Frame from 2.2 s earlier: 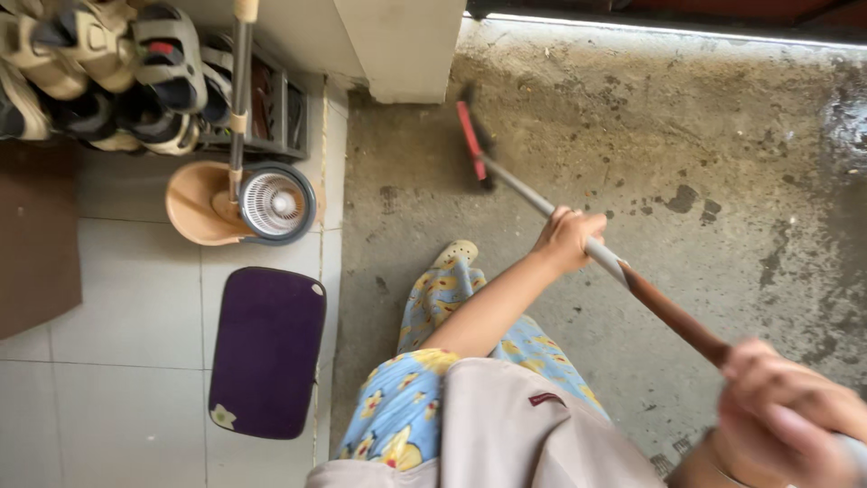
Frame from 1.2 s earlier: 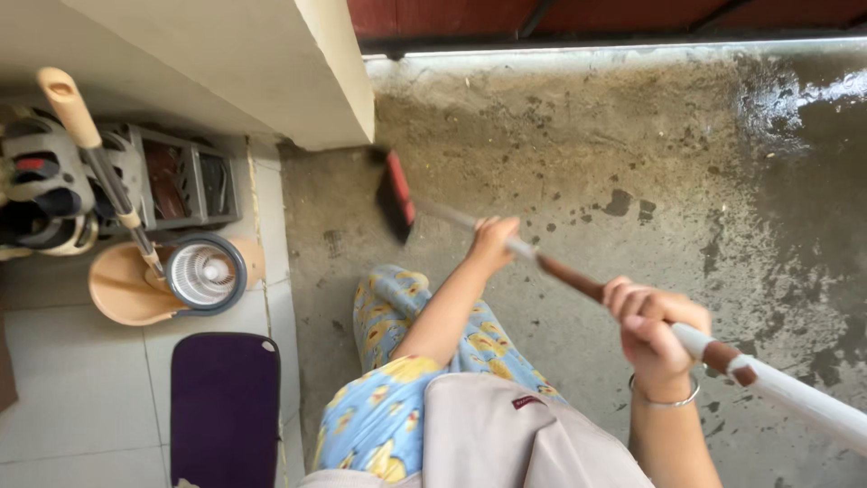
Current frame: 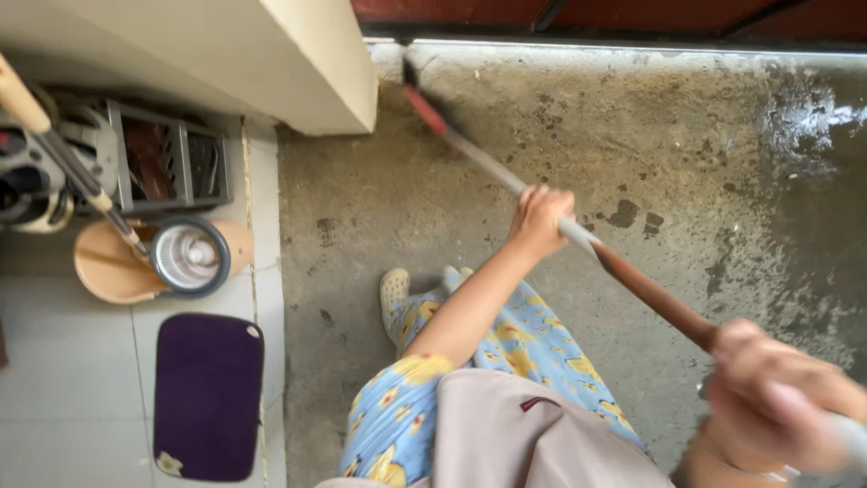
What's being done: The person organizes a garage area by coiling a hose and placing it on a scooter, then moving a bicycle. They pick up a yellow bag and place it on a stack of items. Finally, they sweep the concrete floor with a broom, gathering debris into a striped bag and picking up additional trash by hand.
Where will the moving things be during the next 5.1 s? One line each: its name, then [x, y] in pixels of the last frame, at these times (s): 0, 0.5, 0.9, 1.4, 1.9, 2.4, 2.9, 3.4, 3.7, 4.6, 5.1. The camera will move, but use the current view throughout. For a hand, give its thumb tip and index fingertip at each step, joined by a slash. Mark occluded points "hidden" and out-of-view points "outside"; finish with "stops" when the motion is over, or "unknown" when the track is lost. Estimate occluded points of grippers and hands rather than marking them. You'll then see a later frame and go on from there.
broom with pink head: [577, 235] [498, 195] [556, 115] [510, 215] [403, 415] outside outside outside outside outside outside
left hand: [571, 215]/[564, 216] [475, 230]/[474, 217] [536, 146]/[526, 151] [480, 230]/[473, 225] [400, 369]/[417, 362] outside outside [300, 445]/[302, 444] [308, 476]/[313, 485] outside outside
right hand: [799, 391]/[798, 417] [620, 221]/[630, 253] [630, 275]/[658, 283] [567, 340]/[573, 372] outside outside outside outside outside outside outside

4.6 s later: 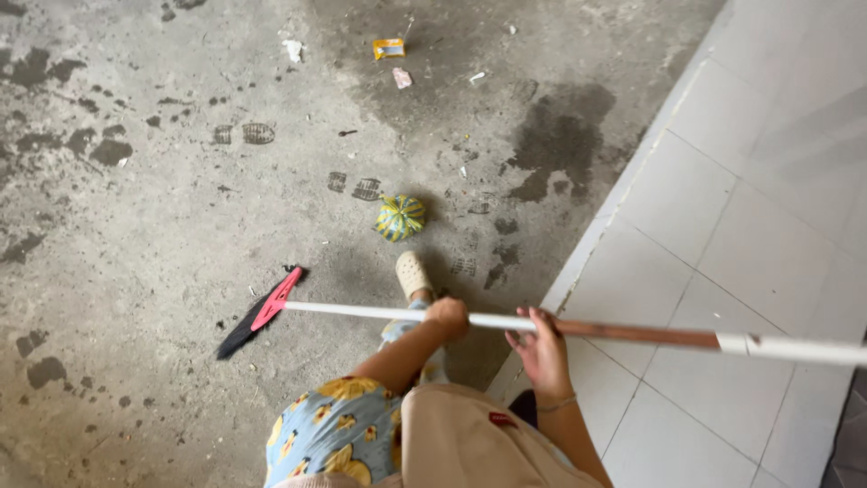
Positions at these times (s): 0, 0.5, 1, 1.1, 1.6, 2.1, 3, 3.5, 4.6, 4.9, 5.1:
broom with pink head: [481, 320] [407, 178] [354, 181] [361, 193] [330, 237] [275, 141] stops
yellow and blue striped bag: [400, 217] [400, 217] [400, 217] [400, 217] [389, 215] [350, 159] [372, 96] [355, 74] [358, 45] [335, 40] [324, 43]
yellow snack wrapper: [389, 47] [389, 47] [389, 47] [389, 47] [389, 47] [389, 47] [389, 47] [389, 47] [389, 47] [382, 56] [378, 32]
small pink and white wrapper: [401, 77] [401, 77] [401, 77] [401, 77] [401, 77] [401, 77] [401, 77] [401, 77] [347, 57] [320, 56] [310, 62]
small white plastic strip: [477, 77] [477, 77] [477, 77] [477, 77] [477, 77] [477, 77] [477, 77] [424, 76] hidden hidden hidden
clear plastic scrap: hidden hidden hidden hidden hidden hidden hidden hidden hidden [432, 79] [406, 84]
left hand: [463, 319]/[456, 321] [401, 196]/[394, 205] [365, 190]/[363, 204] [374, 202]/[374, 216] [356, 242]/[347, 250] [342, 160]/[334, 152] [355, 80]/[355, 81] [348, 59]/[353, 62] [340, 24]/[340, 26] [321, 26]/[319, 28] [307, 33]/[304, 35]
right hand: [534, 313]/[534, 313] [518, 194]/[519, 197] [498, 173]/[495, 180] [510, 163]/[512, 173] [407, 202]/[401, 204] [356, 150]/[352, 153] [436, 88]/[429, 80] [430, 85]/[429, 81] [383, 14]/[380, 14] [391, 71]/[385, 56] [384, 43]/[383, 29]

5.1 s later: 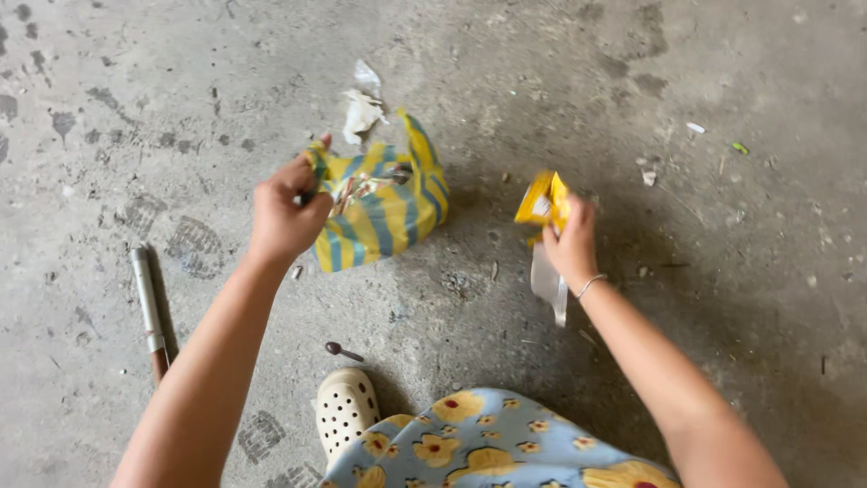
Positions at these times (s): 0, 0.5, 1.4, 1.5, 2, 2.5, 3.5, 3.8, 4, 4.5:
yellow and blue striped bag: [379, 201] [291, 189] [199, 188] [198, 188] [173, 172] [206, 205] [202, 202] [248, 188] [383, 177] [576, 133]
yellow snack wrapper: [545, 202] hidden hidden hidden [268, 203] [259, 207] [377, 177] [421, 166] [454, 157] [653, 92]
crumpled white tissue: [360, 113] [360, 113] [380, 147] [376, 155] [318, 173] [210, 206] [247, 199] [328, 182] [392, 169] [609, 101]
clear plastic scrap: [549, 282] [705, 206] stops
left hand: [318, 188]/[297, 201] [281, 187]/[263, 191] [187, 264]/[159, 263] [186, 261]/[159, 261] [192, 236]/[175, 237] [178, 236]/[153, 246] [224, 234]/[195, 241] [282, 210]/[252, 215] [363, 191]/[339, 198] [554, 81]/[551, 79]
right hand: [547, 223]/[564, 195] [336, 213]/[336, 207] [396, 148]/[382, 135] [393, 147]/[380, 140] [236, 249]/[235, 233] [334, 358]/[324, 353] [290, 261]/[288, 253] [342, 234]/[338, 232] [533, 173]/[522, 161] [691, 225]/[722, 205]

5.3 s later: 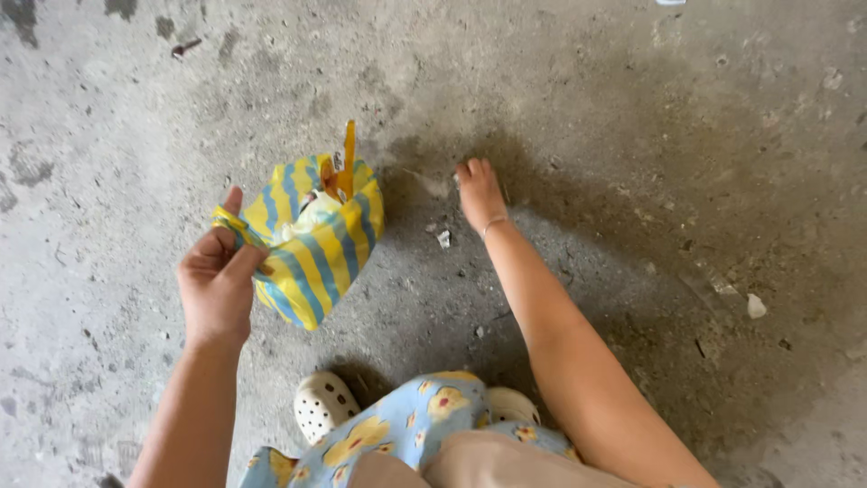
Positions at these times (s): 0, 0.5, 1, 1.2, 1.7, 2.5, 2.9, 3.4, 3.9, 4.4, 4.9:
yellow and blue striped bag: [314, 241] [335, 262] [300, 294] [243, 259] [104, 155] outside outside outside outside outside outside
yellow snack wrapper: [343, 169] [374, 189] [404, 241] [320, 233] [364, 36] outside outside outside outside outside outside
crumpled white tissue: [316, 213] [347, 228] hidden hidden hidden outside outside outside outside outside outside
clear plastic scrap: [433, 184] [437, 242] hidden hidden hidden hidden hidden hidden hidden hidden hidden
left hand: [259, 253]/[245, 267] [265, 261]/[252, 270] [339, 243]/[298, 245] [260, 175]/[220, 187] [183, 144]/[159, 154] outside outside outside outside outside outside
right hand: [464, 188]/[458, 178] [454, 259]/[453, 251] [367, 253]/[361, 236] [342, 199]/[340, 182] [591, 37]/[591, 30] [650, 50]/[647, 36] outside outside outside outside outside

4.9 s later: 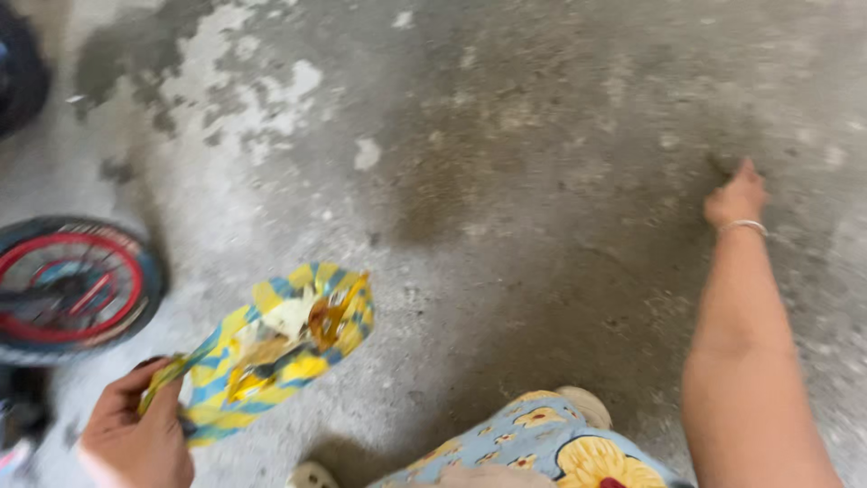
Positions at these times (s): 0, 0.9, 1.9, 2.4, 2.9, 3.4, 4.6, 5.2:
yellow and blue striped bag: [271, 350] [81, 445] hidden outside outside outside outside outside
yellow snack wrapper: [333, 312] hidden hidden hidden outside outside hidden hidden
left hand: [177, 371]/[168, 368] [91, 437]/[42, 440] unknown
right hand: [716, 189]/[750, 156] [183, 399]/[174, 387] outside outside outside outside outside outside

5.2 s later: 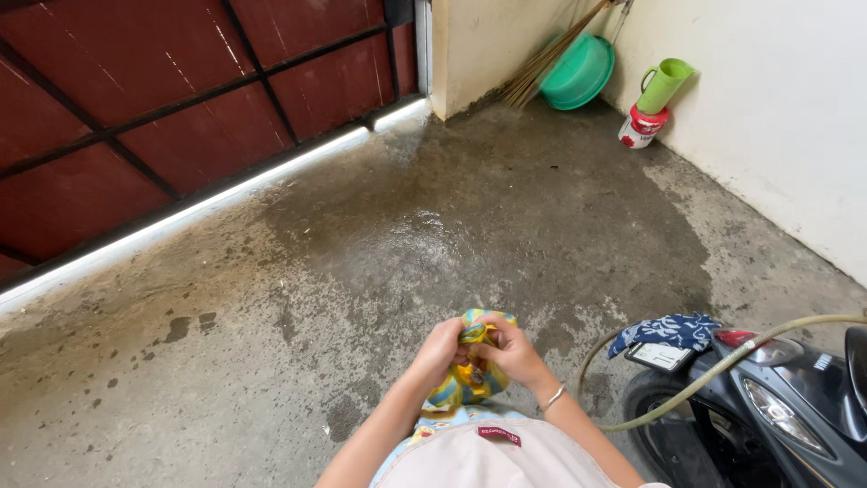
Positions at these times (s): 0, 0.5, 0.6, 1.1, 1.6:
left hand: [460, 322]/[468, 332] [468, 332]/[478, 326] [482, 350]/[481, 336] [459, 340]/[455, 330] [447, 328]/[448, 331]
right hand: [478, 348]/[477, 326] [483, 323]/[477, 318] [485, 323]/[479, 318] [475, 351]/[465, 345] [466, 344]/[464, 332]

